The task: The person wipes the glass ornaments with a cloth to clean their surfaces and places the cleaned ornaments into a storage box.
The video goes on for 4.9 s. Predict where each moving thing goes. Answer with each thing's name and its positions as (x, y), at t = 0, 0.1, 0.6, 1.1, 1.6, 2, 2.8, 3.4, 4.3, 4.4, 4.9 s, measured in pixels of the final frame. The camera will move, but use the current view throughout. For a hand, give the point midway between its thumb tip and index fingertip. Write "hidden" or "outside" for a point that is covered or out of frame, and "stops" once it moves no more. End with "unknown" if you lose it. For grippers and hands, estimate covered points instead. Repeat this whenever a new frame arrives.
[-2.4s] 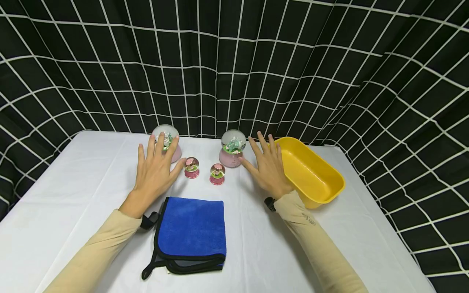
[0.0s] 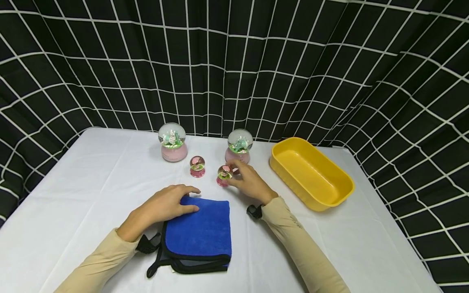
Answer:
blue cloth with black trim: (197, 232) (197, 232) (198, 233) (198, 232) (197, 214) (196, 202) (192, 188) (198, 183) (203, 189) stops
small snow globe with pink base: (225, 175) (226, 177) (232, 182) (233, 184) (237, 172) (232, 173) (216, 186) (221, 178) (219, 179) stops
left hand: (203, 201) (202, 204) (195, 210) (197, 208) (193, 189) (188, 179) (191, 173) (193, 164) (208, 179) (207, 181) (202, 183)
right hand: (228, 174) (230, 175) (236, 180) (237, 184) (239, 173) (236, 173) (221, 188) (224, 179) stops

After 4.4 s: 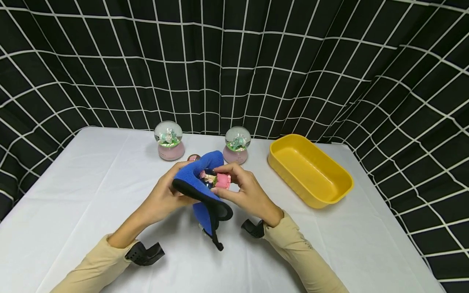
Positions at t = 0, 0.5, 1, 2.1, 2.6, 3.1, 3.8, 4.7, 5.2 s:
left hand: (203, 180) (199, 182) (203, 184) (202, 185) (201, 183) (205, 186) (205, 187) (204, 190) (202, 190)
right hand: (219, 181) (220, 182) (222, 185) (223, 187) (224, 182) (222, 186) (220, 189) (218, 193) (219, 189)

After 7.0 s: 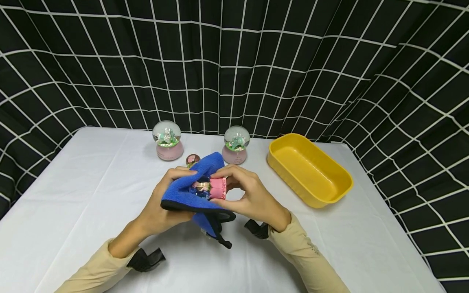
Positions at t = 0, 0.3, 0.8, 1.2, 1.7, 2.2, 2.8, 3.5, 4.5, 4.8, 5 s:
small snow globe with pink base: (210, 188) (211, 185) (209, 189) (210, 189) (209, 188) (210, 187) (210, 185) (220, 175) (209, 186) (210, 186) (213, 181)
left hand: (201, 193) (201, 191) (204, 188) (208, 192) (206, 188) (198, 194) (196, 186) (190, 183) (202, 188) stops
right hand: (217, 191) (220, 186) (218, 194) (218, 195) (218, 191) (219, 190) (220, 188) (226, 180) (217, 196) (218, 192) (221, 187)

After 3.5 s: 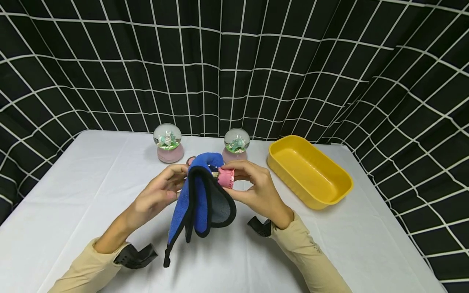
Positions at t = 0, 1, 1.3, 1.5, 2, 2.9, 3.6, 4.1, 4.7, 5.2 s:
blue cloth with black trim: (202, 196) (199, 201) (200, 200) (201, 195) (201, 199) (200, 202) (196, 201) (195, 201) (195, 202) (190, 193)
small snow globe with pink base: (220, 177) (209, 188) (210, 187) (213, 182) (211, 184) (209, 185) (206, 188) (205, 187) (210, 185) (212, 180)
left hand: (190, 185) (202, 189) (203, 186) (204, 186) (206, 190) (205, 186) (205, 186) (200, 187) (203, 189) (193, 183)
right hand: (226, 182) (217, 197) (218, 193) (221, 188) (220, 184) (220, 189) (219, 194) (217, 196) (221, 188) (225, 181)

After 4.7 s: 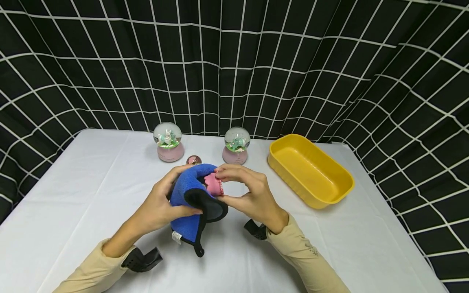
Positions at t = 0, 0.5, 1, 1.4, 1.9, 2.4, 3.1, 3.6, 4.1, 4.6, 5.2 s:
blue cloth with black trim: (195, 201) (190, 192) (196, 199) (198, 200) (194, 192) (189, 188) (191, 202) (191, 202) (185, 198) (186, 194) (191, 193)
small snow globe with pink base: (210, 185) (212, 179) (215, 179) (215, 176) (225, 174) (215, 180) (213, 194) (214, 192) (213, 192) (218, 187) (217, 187)
left hand: (203, 188) (193, 183) (204, 188) (204, 190) (199, 178) (193, 182) (204, 188) (203, 187) (195, 181) (193, 183) (199, 184)
right hand: (221, 188) (226, 181) (225, 175) (218, 178) (229, 173) (222, 182) (213, 196) (218, 195) (219, 195) (222, 188) (222, 189)

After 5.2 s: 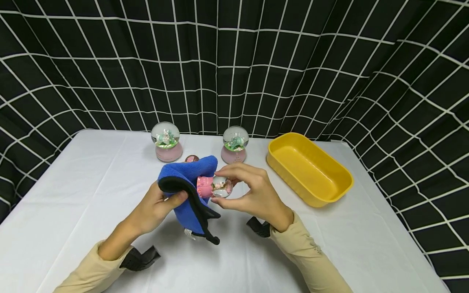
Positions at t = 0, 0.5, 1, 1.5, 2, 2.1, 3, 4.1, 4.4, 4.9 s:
blue cloth with black trim: (188, 193) (192, 203) (188, 201) (187, 205) (188, 202) (188, 200) (184, 203) (186, 198) (185, 200) (180, 201)
small snow globe with pink base: (215, 187) (212, 192) (211, 191) (209, 195) (210, 187) (209, 185) (209, 193) (209, 190) (207, 189) (206, 194)
right hand: (219, 189) (213, 192) (213, 195) (211, 201) (214, 190) (215, 187) (215, 199) (214, 194) (213, 193) (213, 199)

